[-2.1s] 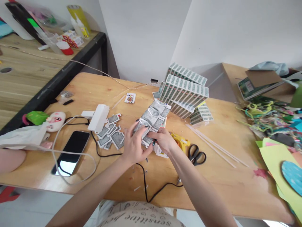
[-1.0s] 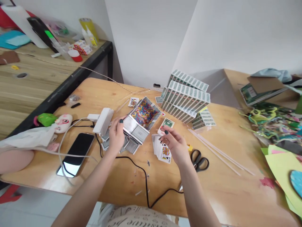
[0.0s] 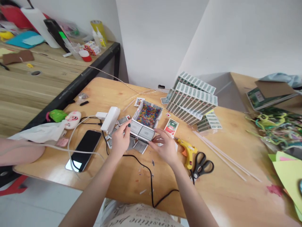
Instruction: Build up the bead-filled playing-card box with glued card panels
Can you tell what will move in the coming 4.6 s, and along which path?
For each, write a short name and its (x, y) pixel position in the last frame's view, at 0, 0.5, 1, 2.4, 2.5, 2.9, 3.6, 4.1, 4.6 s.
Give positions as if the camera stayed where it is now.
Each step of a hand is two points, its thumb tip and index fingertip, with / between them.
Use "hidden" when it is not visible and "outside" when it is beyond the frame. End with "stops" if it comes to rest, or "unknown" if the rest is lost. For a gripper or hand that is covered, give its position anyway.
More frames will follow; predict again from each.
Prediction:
left hand: (128, 127)/(131, 121) (127, 128)/(131, 121) (128, 128)/(131, 121) (129, 129)/(132, 121) (129, 129)/(132, 121) (130, 129)/(131, 121) (134, 136)/(131, 120) (135, 137)/(139, 119) (137, 138)/(138, 121)
right hand: (149, 143)/(152, 131) (150, 142)/(153, 130) (149, 142)/(153, 127) (153, 140)/(154, 128) (152, 139)/(155, 128) (153, 140)/(155, 129) (150, 142)/(153, 131) (150, 142)/(151, 138) (151, 141)/(151, 128)

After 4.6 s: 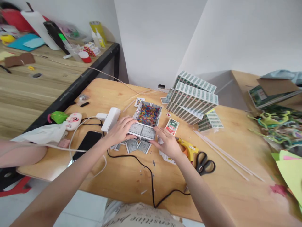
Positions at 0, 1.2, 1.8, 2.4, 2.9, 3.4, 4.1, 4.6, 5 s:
left hand: (137, 138)/(138, 122) (140, 142)/(142, 127) (142, 144)/(143, 129) (134, 142)/(137, 125) (132, 141)/(137, 128) (132, 127)/(134, 126) (129, 131)/(133, 129) (131, 141)/(133, 127) (132, 141)/(133, 127)
right hand: (151, 141)/(152, 128) (147, 143)/(149, 129) (146, 143)/(147, 131) stops

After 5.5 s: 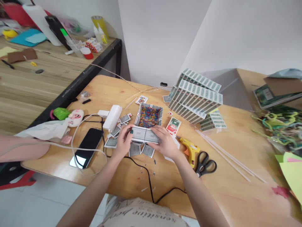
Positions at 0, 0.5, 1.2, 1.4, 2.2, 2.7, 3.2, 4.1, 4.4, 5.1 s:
left hand: (132, 132)/(134, 126) (130, 132)/(133, 128) (131, 131)/(131, 123) (134, 127)/(133, 125) (133, 128)/(132, 127) (132, 129)/(132, 126) (131, 130)/(138, 128) (142, 132)/(147, 129) (142, 133)/(147, 130) (145, 134)/(149, 129)
right hand: (148, 143)/(149, 130) (149, 144)/(148, 129) (152, 141)/(149, 129) (152, 142)/(149, 130) (155, 145)/(157, 131) (157, 144)/(157, 140) (143, 145)/(146, 128) (147, 144)/(147, 129) stops

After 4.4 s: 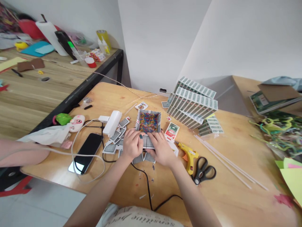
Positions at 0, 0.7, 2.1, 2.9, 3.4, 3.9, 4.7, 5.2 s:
left hand: (141, 138)/(146, 135) (144, 139)/(148, 134) (144, 140)/(147, 135) (144, 140)/(148, 134) (144, 140)/(148, 134) (131, 136)/(137, 131) (134, 137)/(135, 135) (134, 137)/(134, 134)
right hand: (145, 150)/(146, 134) (146, 148)/(147, 134) (147, 150)/(147, 132) (156, 149)/(159, 135) (159, 148)/(159, 135) stops

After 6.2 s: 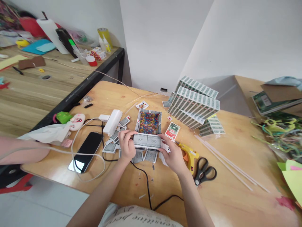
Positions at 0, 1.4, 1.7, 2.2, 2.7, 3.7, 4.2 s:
bead-filled playing-card box: (148, 129) (148, 129) (148, 129) (142, 125) (145, 125) stops
yellow hot glue gun: (191, 154) (191, 154) (191, 154) (191, 154) (191, 154) (209, 153) (202, 150)
left hand: (130, 139)/(136, 134) (134, 137)/(139, 133) (134, 137)/(139, 132) (139, 146)/(137, 132) (146, 143)/(143, 132) (146, 143)/(143, 131) (144, 146)/(143, 132)
right hand: (160, 148)/(159, 136) (160, 149)/(159, 137) (160, 149)/(159, 138) (163, 137)/(155, 131) (193, 140)/(191, 141) (199, 157)/(202, 157) (201, 163)/(198, 166)

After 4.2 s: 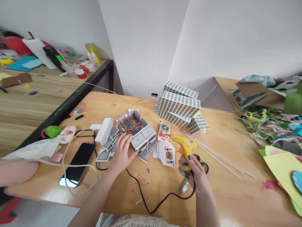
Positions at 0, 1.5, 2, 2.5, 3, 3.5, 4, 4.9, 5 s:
yellow hot glue gun: (185, 146) (158, 161) (156, 161) (157, 161) (158, 163) (170, 160) (190, 152) (186, 151) (186, 151)
left hand: (137, 150)/(134, 136) (137, 148)/(137, 136) (138, 148)/(138, 136) (138, 148)/(138, 136) (138, 148)/(138, 135) (138, 143)/(143, 139) (139, 144)/(144, 140) (141, 144)/(142, 135) (141, 143)/(141, 134)
right hand: (188, 158)/(187, 162) (153, 166)/(154, 175) (151, 163)/(148, 172) (152, 164)/(151, 178) (152, 167)/(152, 180) (162, 164)/(163, 177) (186, 151)/(181, 154) (145, 148)/(158, 124) (145, 148)/(159, 124)

